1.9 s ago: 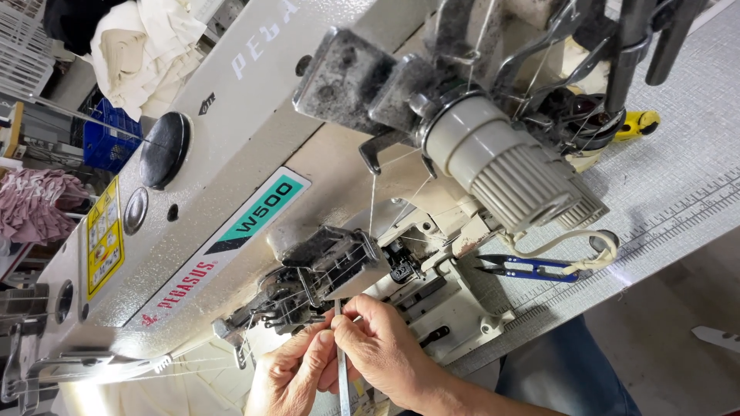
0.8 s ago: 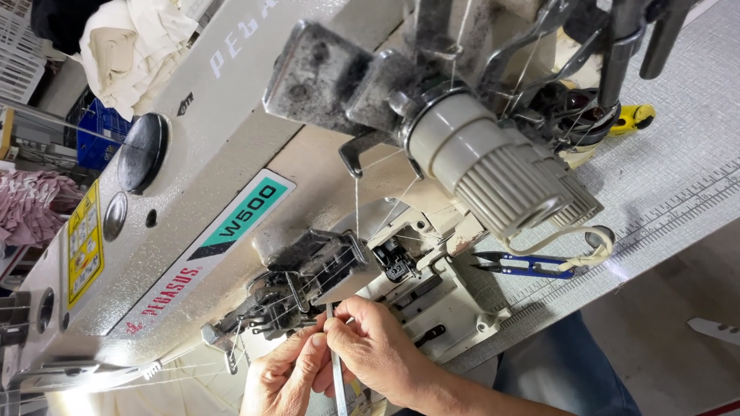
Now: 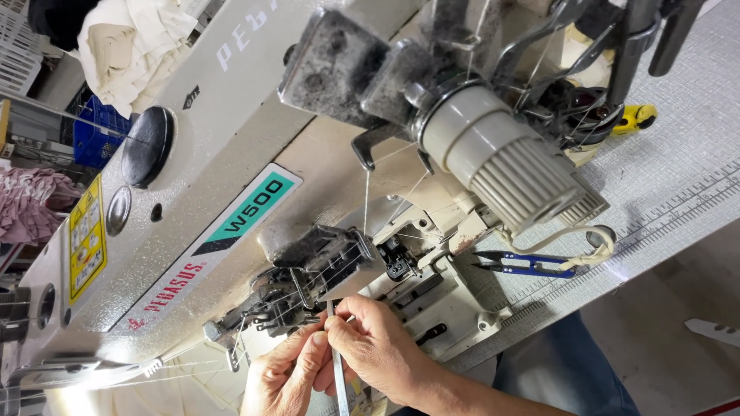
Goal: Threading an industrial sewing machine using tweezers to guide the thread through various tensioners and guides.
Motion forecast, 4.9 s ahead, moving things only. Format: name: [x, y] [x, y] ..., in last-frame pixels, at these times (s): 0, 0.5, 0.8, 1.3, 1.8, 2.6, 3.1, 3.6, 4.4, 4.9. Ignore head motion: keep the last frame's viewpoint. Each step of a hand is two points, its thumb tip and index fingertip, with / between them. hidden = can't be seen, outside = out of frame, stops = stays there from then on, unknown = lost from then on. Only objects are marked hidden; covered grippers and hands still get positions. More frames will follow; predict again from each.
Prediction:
metal tweezers: [338, 365] [336, 364] [337, 363] [338, 362] [335, 347] [326, 307] [320, 317] outside [349, 395] [367, 389]
white sewing thread: hidden hidden hidden hidden hidden [319, 307] [289, 285] outside [303, 349] [288, 338]
left hand: [322, 338]/[334, 320] [321, 340]/[334, 325] [322, 339]/[335, 321] [323, 341]/[331, 313] [258, 391]/[264, 367] [281, 391]/[290, 368] [274, 400]/[283, 376] outside [316, 377]/[322, 377] [305, 339]/[313, 342]
right hand: [323, 322]/[322, 336] [323, 321]/[322, 338] [326, 322]/[324, 336] [325, 322]/[330, 339] [336, 334]/[321, 335] [333, 291]/[327, 302] [312, 330]/[320, 344] [360, 408]/outside [361, 411]/[342, 388] [336, 398]/[336, 384]

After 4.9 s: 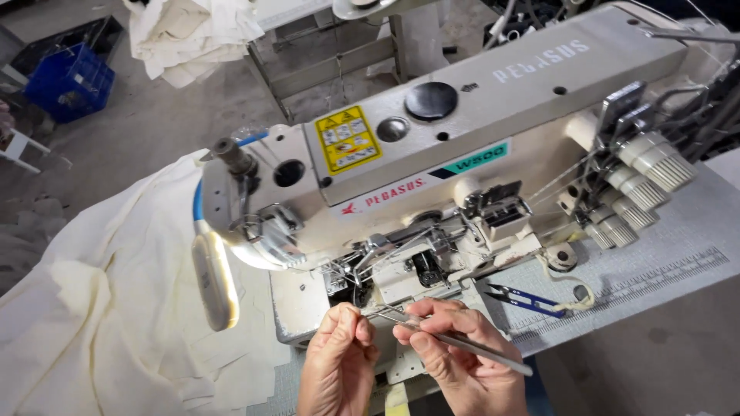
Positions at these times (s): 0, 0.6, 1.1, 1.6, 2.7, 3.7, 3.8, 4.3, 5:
metal tweezers: [449, 337] [407, 352] [413, 340] [411, 345] [408, 287] [383, 271] stops
white sewing thread: [356, 298] [349, 291] [340, 296] stops
left hand: [350, 312]/[355, 317] [346, 295]/[354, 286] [343, 301]/[353, 298] [325, 295]/[342, 290] [316, 339]/[301, 318] [355, 345]/[350, 324] [355, 347]/[350, 327] [353, 343]/[348, 326] [352, 341]/[348, 328]
right hand: [420, 341]/[417, 332] [374, 342]/[369, 319] [382, 329]/[382, 312] [376, 326]/[373, 318] [378, 289]/[376, 277] [367, 253]/[361, 274] [370, 253]/[362, 268] [374, 255]/[368, 251] [376, 264]/[359, 274]

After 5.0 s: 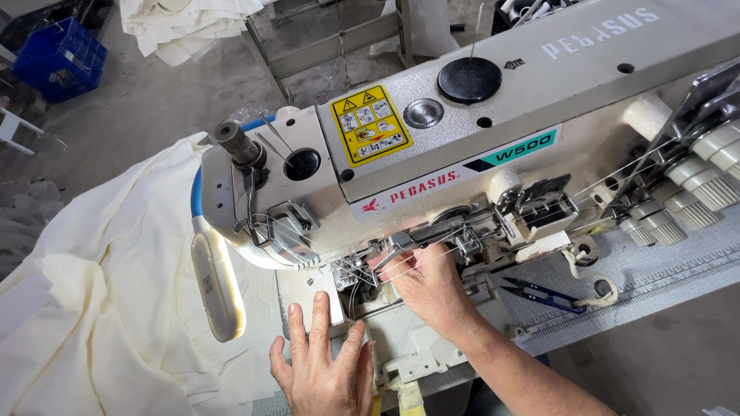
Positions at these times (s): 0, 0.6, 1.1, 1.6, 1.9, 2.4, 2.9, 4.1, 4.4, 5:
metal tweezers: [393, 266] [415, 254] [413, 267] [430, 260] [414, 273] [428, 265] [414, 274] [488, 319] [519, 314] [434, 262]
white sewing thread: [353, 296] [355, 296] [355, 298] [355, 298] [357, 299] [359, 300] [360, 301] [375, 292] hidden hidden
left hand: [364, 340]/[359, 326] [365, 339]/[359, 327] [365, 340]/[358, 328] [368, 342]/[359, 329] [368, 342]/[358, 328] [367, 340]/[358, 328] [368, 340]/[361, 328] [388, 326]/[375, 296] [428, 358]/[428, 367] [412, 360]/[413, 348]
right hand: [389, 258]/[370, 268] [385, 264]/[369, 268] [385, 271]/[377, 264] [392, 262]/[382, 267] [384, 273]/[376, 261] [391, 263]/[386, 268] [385, 275]/[381, 268] [453, 312]/[439, 306] [474, 313]/[464, 314] [407, 275]/[397, 286]

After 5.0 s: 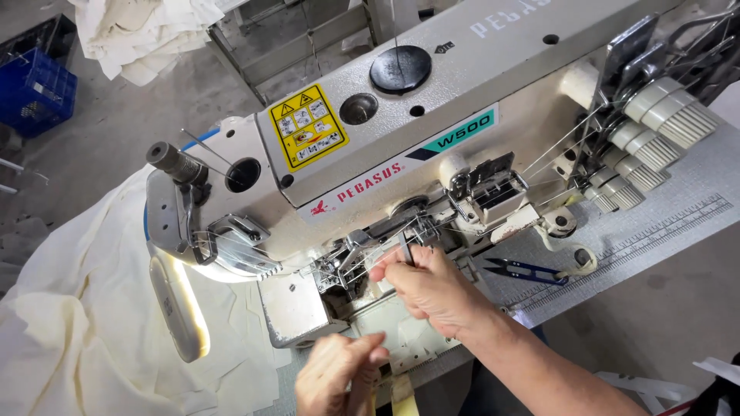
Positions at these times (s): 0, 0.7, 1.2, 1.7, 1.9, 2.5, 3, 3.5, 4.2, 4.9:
metal tweezers: [407, 254] [424, 294] [444, 233] [447, 283] [451, 300] [448, 302] [446, 303] [452, 299] [415, 286] [394, 262]
white sewing thread: hidden hidden hidden hidden hidden [379, 309] [390, 314] [413, 328] [410, 321] [391, 305]
left hand: [388, 356]/[390, 343] [383, 305]/[389, 275] [396, 319]/[405, 301] [398, 335]/[404, 329] [410, 341]/[413, 341] [407, 349]/[405, 354] [411, 352]/[417, 364] [439, 369]/[439, 382] [445, 377]/[472, 396] [478, 375]/[478, 392]
right hand: [382, 271]/[373, 283] [440, 302]/[434, 306] [455, 230]/[464, 216] [481, 265]/[471, 281] [487, 301]/[452, 281] [478, 302]/[467, 301] [477, 312]/[462, 318] [488, 318]/[473, 316] [449, 296]/[443, 301] [424, 271]/[417, 265]

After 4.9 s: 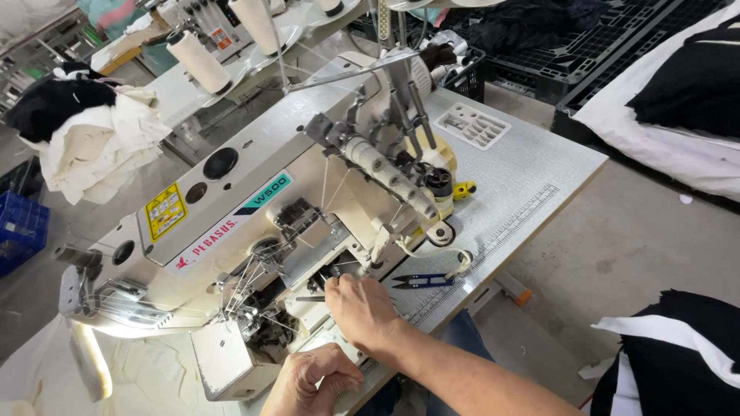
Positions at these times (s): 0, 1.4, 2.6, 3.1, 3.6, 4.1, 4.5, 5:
metal tweezers: [314, 298] [346, 291] hidden hidden hidden hidden hidden hidden
left hand: [360, 366]/[361, 380] [308, 337]/[315, 286] [308, 354]/[284, 301] [304, 309]/[271, 279] [304, 292]/[285, 278] [298, 315]/[291, 277] [296, 320]/[291, 281] [306, 332]/[286, 279]
right hand: [344, 300]/[336, 295] [363, 289]/[367, 297] [363, 269]/[361, 278] [314, 255]/[325, 264] [343, 238]/[336, 243] [346, 243]/[334, 243] [350, 249]/[334, 246] [325, 252]/[324, 264]

